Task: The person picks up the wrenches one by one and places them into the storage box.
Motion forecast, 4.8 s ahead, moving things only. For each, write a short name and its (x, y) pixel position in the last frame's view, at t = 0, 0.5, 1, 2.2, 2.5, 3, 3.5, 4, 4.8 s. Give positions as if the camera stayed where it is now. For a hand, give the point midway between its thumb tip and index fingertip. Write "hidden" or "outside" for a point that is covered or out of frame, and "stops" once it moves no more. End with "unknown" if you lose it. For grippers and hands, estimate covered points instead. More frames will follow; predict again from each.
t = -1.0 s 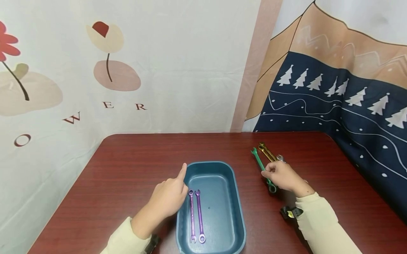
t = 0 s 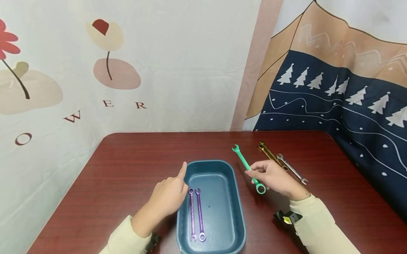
green wrench: (249, 169) (244, 171) (241, 176) (230, 184) (228, 190) (224, 197) (219, 201) (214, 200) (209, 206)
right hand: (242, 176) (237, 177) (234, 184) (223, 188) (221, 193) (216, 199) (209, 199) (203, 196) (197, 200)

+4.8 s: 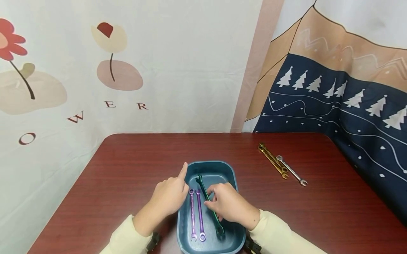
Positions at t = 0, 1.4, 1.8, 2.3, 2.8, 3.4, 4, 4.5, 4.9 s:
green wrench: (210, 206) (209, 212) stops
right hand: (198, 200) (200, 211) (196, 205) (199, 194) (227, 173) (261, 162) (273, 164) stops

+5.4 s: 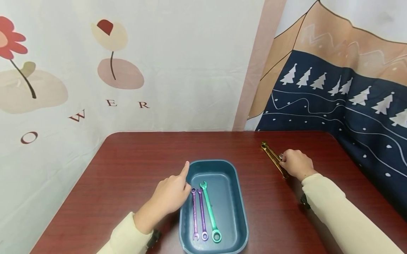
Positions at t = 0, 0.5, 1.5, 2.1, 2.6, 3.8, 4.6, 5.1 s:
large gold wrench: (277, 157) (277, 156) (279, 157) (278, 156) (280, 158) (265, 165) (244, 176) (234, 186)
right hand: (278, 167) (279, 167) (277, 168) (275, 163) (277, 165) (262, 167) (244, 180) (234, 190)

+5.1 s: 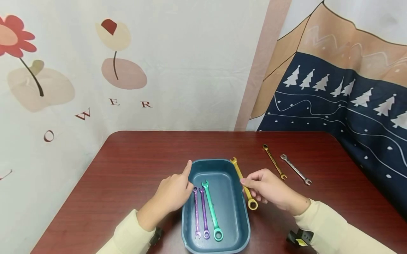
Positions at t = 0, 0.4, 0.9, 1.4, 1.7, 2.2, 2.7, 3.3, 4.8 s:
large gold wrench: (243, 183) (236, 190) (224, 200) (217, 202) stops
right hand: (238, 189) (231, 197) (219, 206) (212, 207) (212, 205) (210, 204) (211, 207) (209, 205) (225, 178)

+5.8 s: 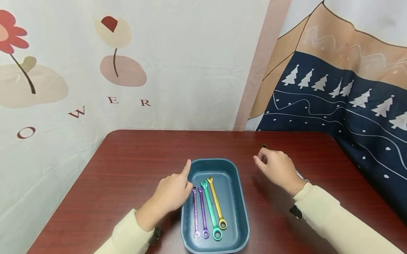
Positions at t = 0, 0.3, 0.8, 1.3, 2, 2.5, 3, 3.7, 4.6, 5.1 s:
silver wrench: (299, 174) (299, 174) (299, 174) (299, 174) (293, 169) stops
right hand: (252, 161) (259, 160) (274, 160) (283, 164) (286, 170) stops

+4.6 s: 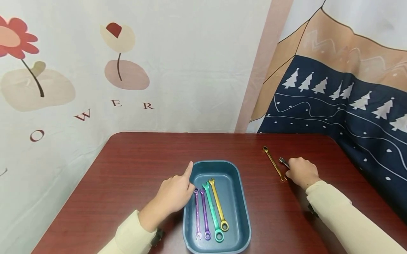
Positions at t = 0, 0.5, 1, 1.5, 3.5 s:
silver wrench: (290, 168) (291, 168) (292, 166) (293, 166) (275, 176)
right hand: (286, 173) (287, 173) (290, 170) (289, 170) (265, 174)

